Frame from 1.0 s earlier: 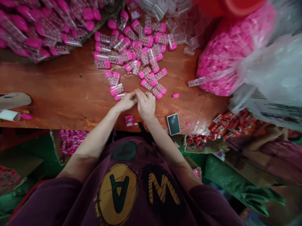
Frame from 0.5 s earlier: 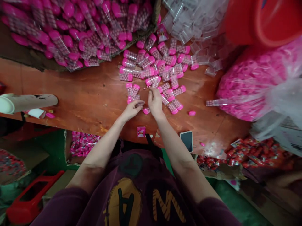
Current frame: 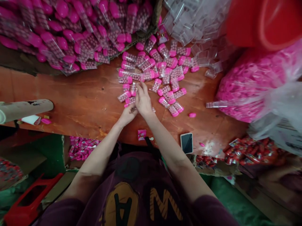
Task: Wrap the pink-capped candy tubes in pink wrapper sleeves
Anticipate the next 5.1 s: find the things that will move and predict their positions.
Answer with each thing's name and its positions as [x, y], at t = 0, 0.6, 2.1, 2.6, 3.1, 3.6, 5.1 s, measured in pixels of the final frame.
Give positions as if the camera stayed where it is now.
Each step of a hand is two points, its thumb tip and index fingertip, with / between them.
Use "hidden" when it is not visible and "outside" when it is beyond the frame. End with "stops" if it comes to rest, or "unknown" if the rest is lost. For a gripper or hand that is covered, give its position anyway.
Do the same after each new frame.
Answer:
left hand: [139, 110]/[140, 106] [136, 111]/[136, 106] [146, 118]/[146, 116] [158, 109]/[154, 109] [151, 93]/[151, 95] [142, 108]/[141, 112] [102, 98]/[96, 95]
right hand: [141, 92]/[137, 83] [147, 93]/[145, 94] [146, 117]/[139, 112] [164, 97]/[159, 95] [164, 83]/[163, 72] [170, 77]/[172, 65] [142, 50]/[147, 44]

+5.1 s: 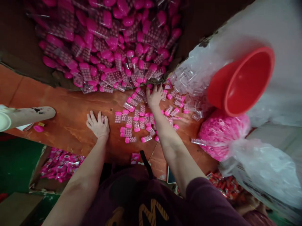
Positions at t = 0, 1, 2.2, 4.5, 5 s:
heap of pink-capped candy tubes: [111, 44] [111, 44] [112, 40] hidden [98, 36]
left hand: [106, 116]/[100, 111] [106, 116]/[101, 111] [108, 116]/[104, 111] [112, 117]/[108, 111] [112, 117]/[106, 111]
right hand: [150, 88]/[154, 84] [168, 98]/[170, 93] [142, 15]/outside unknown

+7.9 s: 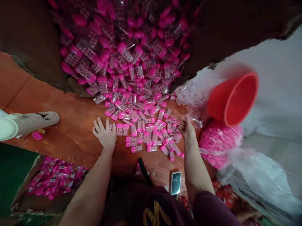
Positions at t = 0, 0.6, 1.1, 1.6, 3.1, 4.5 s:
heap of pink-capped candy tubes: [127, 60] [127, 60] [127, 60] [127, 60] [132, 63] [131, 79]
right hand: [188, 110]/[184, 120] [117, 122]/[117, 121] [110, 127]/[107, 123] [108, 127]/[109, 126] [158, 75]/[159, 74] [119, 20]/[125, 6]

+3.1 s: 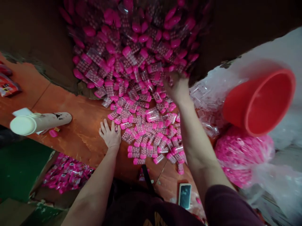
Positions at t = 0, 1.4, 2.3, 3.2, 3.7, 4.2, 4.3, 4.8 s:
heap of pink-capped candy tubes: [137, 69] [137, 85] [136, 86] [141, 88] [137, 92] [139, 94] [139, 94] [137, 90]
right hand: [162, 80]/[164, 79] [126, 33]/[132, 20] [137, 100]/[136, 94] [82, 83]/[84, 66] [118, 108]/[119, 99] [159, 111]/[159, 106] [162, 112]/[161, 107] [198, 144]/[198, 142]

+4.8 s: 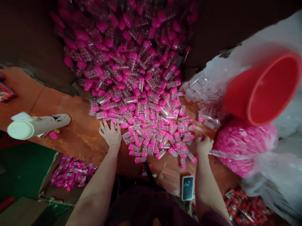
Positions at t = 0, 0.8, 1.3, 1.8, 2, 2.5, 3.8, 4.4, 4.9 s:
heap of pink-capped candy tubes: [134, 85] [137, 80] [137, 83] [137, 83] [134, 79] [129, 83] [129, 93] [121, 99] [128, 102]
right hand: [200, 136]/[200, 133] [117, 59]/[121, 47] [137, 100]/[135, 95] [101, 79]/[99, 71] [100, 89]/[101, 80] [115, 94]/[119, 88] [111, 108]/[115, 101] [126, 125]/[129, 114] [124, 110]/[127, 100]

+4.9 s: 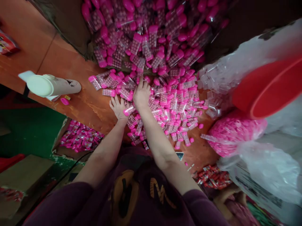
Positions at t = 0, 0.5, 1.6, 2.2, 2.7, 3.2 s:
pink-capped candy tube: hidden hidden hidden [143, 85] [148, 92] [163, 102]
left hand: [127, 102]/[124, 98] [113, 102]/[111, 97] [137, 101]/[140, 95] [135, 92]/[132, 96] [142, 91]/[144, 83] [167, 105]/[165, 101]
right hand: [139, 87]/[142, 77] [145, 101]/[145, 100] [141, 102]/[139, 100] [140, 85]/[144, 80] [153, 93]/[150, 94] [179, 94]/[176, 86]

